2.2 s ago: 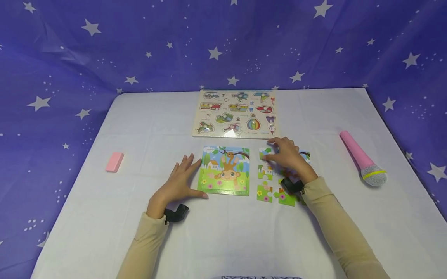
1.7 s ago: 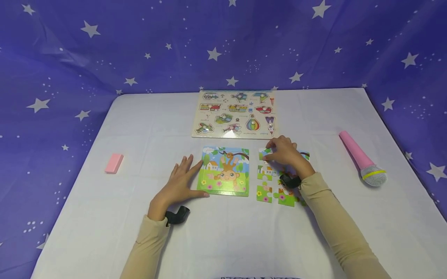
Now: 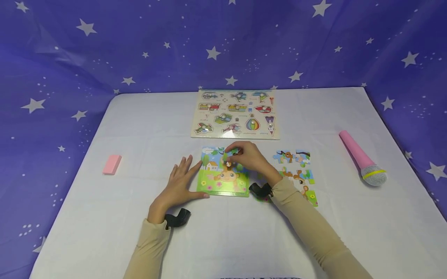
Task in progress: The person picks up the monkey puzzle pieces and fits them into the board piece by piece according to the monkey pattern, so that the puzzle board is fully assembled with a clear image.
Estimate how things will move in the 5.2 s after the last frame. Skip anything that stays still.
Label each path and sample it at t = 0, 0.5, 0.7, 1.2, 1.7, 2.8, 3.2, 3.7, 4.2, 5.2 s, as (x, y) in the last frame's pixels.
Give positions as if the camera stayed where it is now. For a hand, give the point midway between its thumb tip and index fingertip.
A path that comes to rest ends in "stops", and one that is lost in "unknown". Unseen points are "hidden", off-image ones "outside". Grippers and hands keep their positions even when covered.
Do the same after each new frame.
jigsaw corner piece with cloud and treetop: (231, 159) (209, 157) stops
right hand: (225, 157) (205, 156) (206, 154) (209, 156) (209, 161) (207, 171) (225, 160) (277, 149) (288, 153) (289, 156)

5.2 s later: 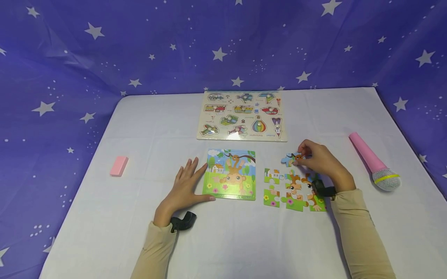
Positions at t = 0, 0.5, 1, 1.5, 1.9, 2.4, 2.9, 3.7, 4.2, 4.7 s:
jigsaw edge piece with branch and monkey tail: (293, 159) (291, 158) (288, 160) (271, 160) (243, 156) (231, 156) stops
right hand: (297, 158) (292, 157) (288, 159) (270, 160) (241, 155) (226, 155) (225, 158) (226, 155) (225, 154) (235, 150)

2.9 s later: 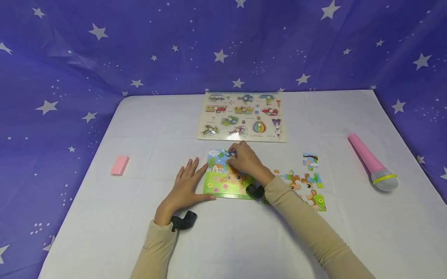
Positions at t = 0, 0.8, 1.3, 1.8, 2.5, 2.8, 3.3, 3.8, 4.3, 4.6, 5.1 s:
right hand: (226, 158) (226, 155) (226, 154) (235, 150) (304, 149) (315, 153) (310, 161) (313, 161) (310, 160) (305, 161) (306, 161)

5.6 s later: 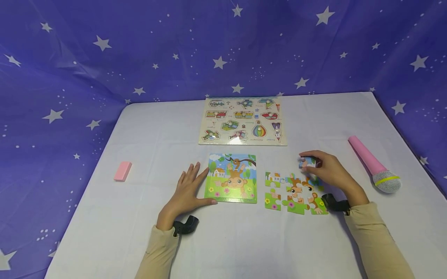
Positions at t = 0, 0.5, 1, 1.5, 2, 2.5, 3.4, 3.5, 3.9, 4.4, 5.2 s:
jigsaw corner piece with branch and sky: (307, 163) (284, 161) (253, 161) (246, 160) stops
right hand: (301, 162) (278, 158) (247, 162) (238, 160) (240, 163) (240, 162) (242, 162) (244, 161) (257, 162) (276, 174) (276, 182)

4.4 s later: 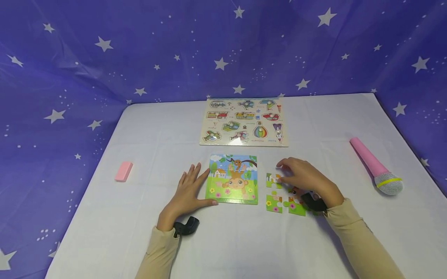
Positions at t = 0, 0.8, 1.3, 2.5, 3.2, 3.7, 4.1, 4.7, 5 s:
jigsaw edge piece with house: (275, 181) (275, 181) (275, 180) (272, 184) (251, 180) (226, 175) (219, 173) (219, 175) (218, 176)
right hand: (277, 175) (277, 183) (277, 181) (268, 185) (247, 179) (223, 174) (214, 172) (215, 175) (215, 177)

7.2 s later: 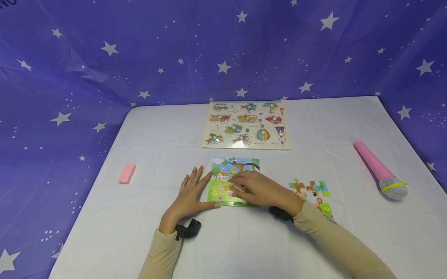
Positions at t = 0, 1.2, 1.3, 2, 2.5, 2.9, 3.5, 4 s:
right hand: (230, 190) (301, 181) (299, 183) (296, 191) (297, 190) (294, 190) (289, 192) (290, 192)

